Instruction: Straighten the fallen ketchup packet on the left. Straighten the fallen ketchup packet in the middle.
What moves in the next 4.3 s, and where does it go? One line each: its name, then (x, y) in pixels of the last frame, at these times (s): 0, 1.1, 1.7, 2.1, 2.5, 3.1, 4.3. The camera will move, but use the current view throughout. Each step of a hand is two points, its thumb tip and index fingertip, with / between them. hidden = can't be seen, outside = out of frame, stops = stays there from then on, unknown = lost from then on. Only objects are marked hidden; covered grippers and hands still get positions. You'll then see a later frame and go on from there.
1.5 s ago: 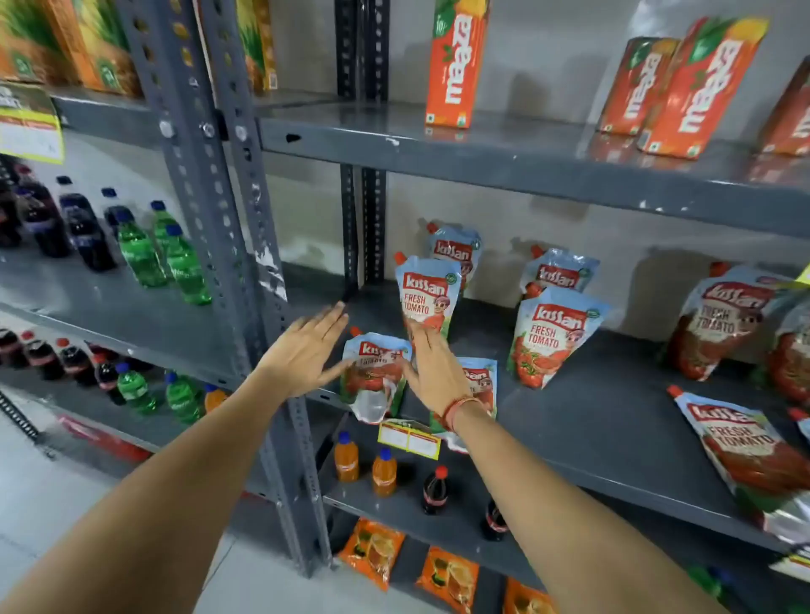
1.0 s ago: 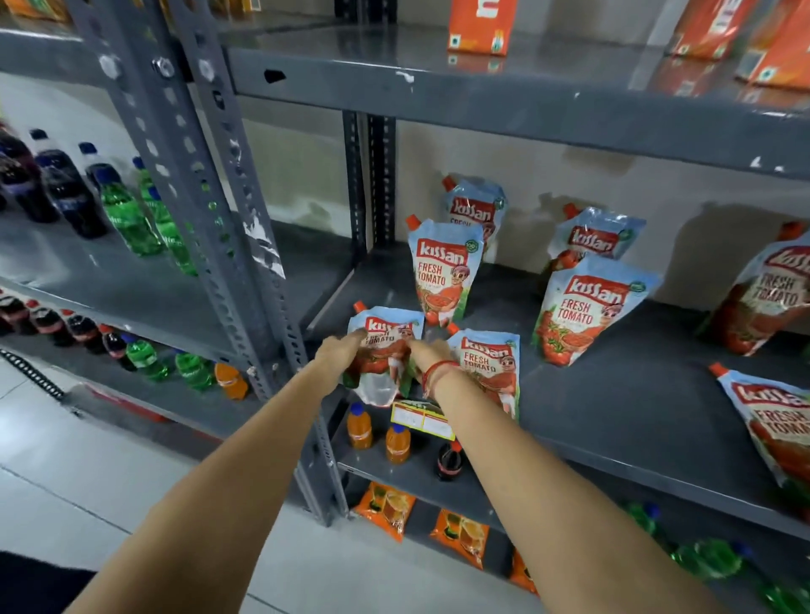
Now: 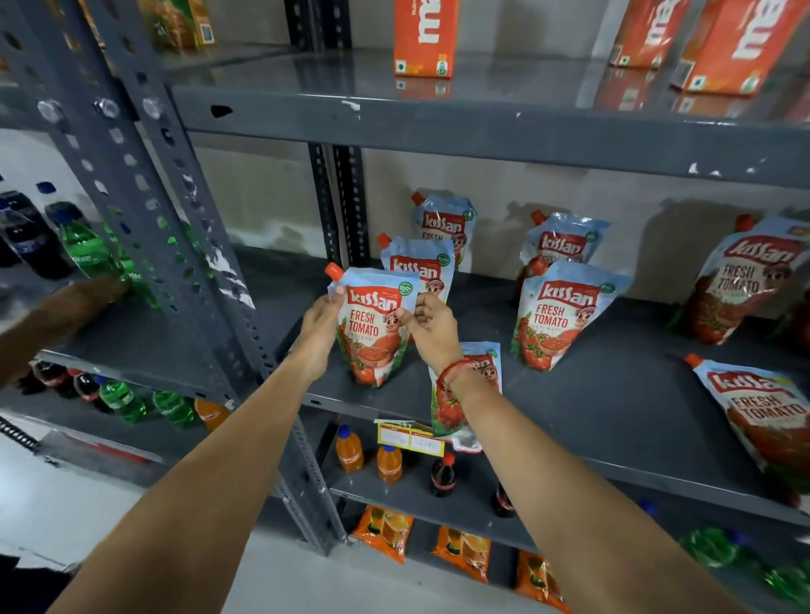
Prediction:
small Kissan ketchup pouch: (468, 387) (471, 370) (507, 350) stops
large Kissan ketchup pouch: (762, 418) (762, 418) (762, 418) (762, 418) (783, 431) (760, 430) (793, 370)
left hand: (346, 285)/(357, 294) (438, 336)/(445, 350) (480, 376)/(475, 365) (463, 380)/(461, 376) (714, 392)/(697, 398) (763, 382)/(737, 411) outside
right hand: (402, 311)/(407, 308) (496, 347)/(499, 347) (522, 371)/(528, 360) (552, 382)/(563, 372) (803, 404)/(801, 399) outside/(803, 428) outside

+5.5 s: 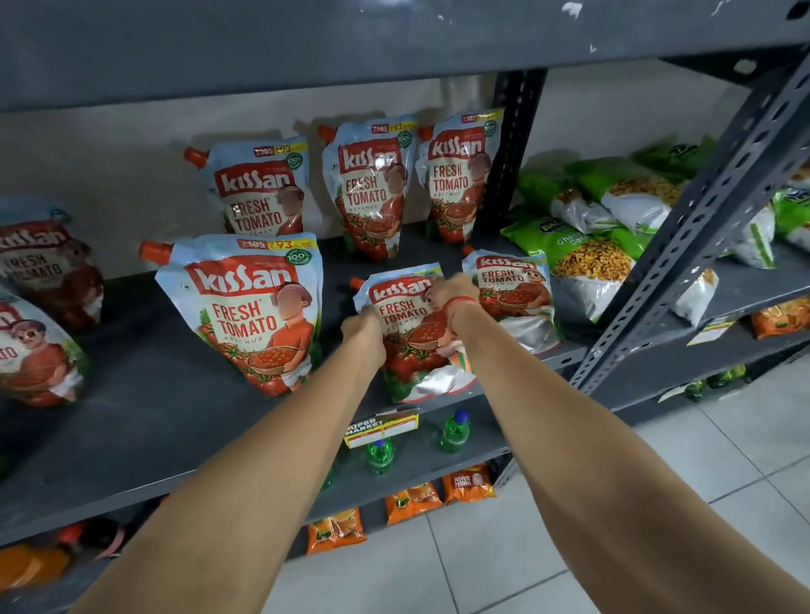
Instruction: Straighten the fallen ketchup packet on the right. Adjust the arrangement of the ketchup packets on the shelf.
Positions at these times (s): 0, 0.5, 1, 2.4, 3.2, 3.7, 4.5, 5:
large Kissan ketchup pouch: (413, 330) (403, 267) (413, 271) (413, 271) (413, 271) (413, 271) (435, 299) (442, 296)
large Kissan ketchup pouch: (515, 297) (515, 297) (515, 297) (534, 246) (547, 266) (553, 269) stops
left hand: (371, 309)/(381, 319) (342, 254)/(348, 257) (402, 319)/(391, 314) (534, 285)/(504, 265) (535, 332)/(502, 305) (393, 336)/(363, 326) (433, 373)/(402, 333) (397, 374)/(375, 350)
right hand: (433, 280)/(441, 289) (438, 226)/(432, 227) (483, 213)/(482, 220) (567, 212)/(546, 229) (559, 274)/(554, 274) (445, 330)/(471, 298) (443, 365)/(456, 327) (444, 367)/(469, 354)

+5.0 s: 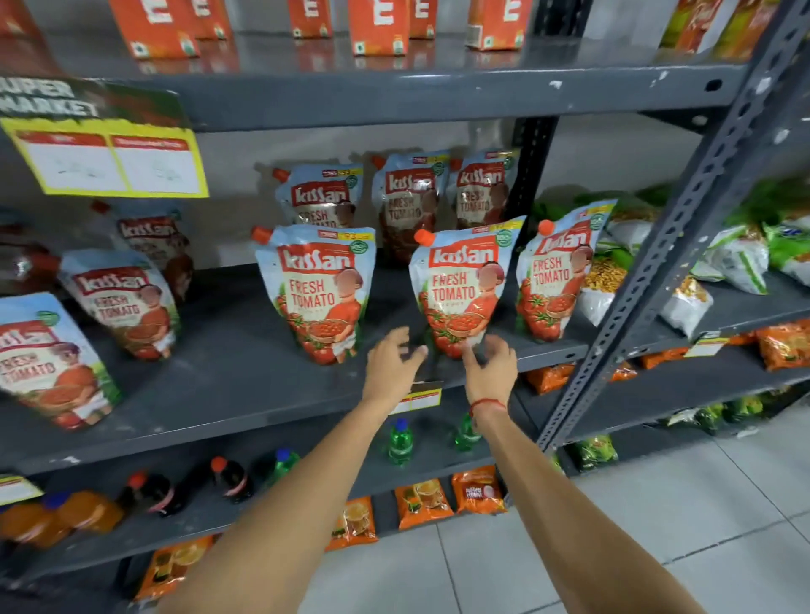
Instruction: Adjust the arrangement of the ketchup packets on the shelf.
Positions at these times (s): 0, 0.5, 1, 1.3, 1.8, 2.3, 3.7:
small Kissan ketchup pouch: (48, 363) (48, 363) (48, 363) (48, 363) (48, 363) (54, 359) (96, 355)
large Kissan ketchup pouch: (320, 291) (324, 293) (335, 308) (339, 310) (350, 306) stops
left hand: (425, 347)/(407, 330) (314, 361)/(284, 325) (327, 372)/(308, 340) (331, 372)/(311, 344) (287, 356)/(266, 332) (34, 425)/(13, 396) outside
right hand: (463, 345)/(484, 339) (326, 343)/(349, 310) (345, 361)/(360, 339) (349, 362)/(362, 339) (351, 358)/(368, 355) (51, 414)/(117, 357) outside

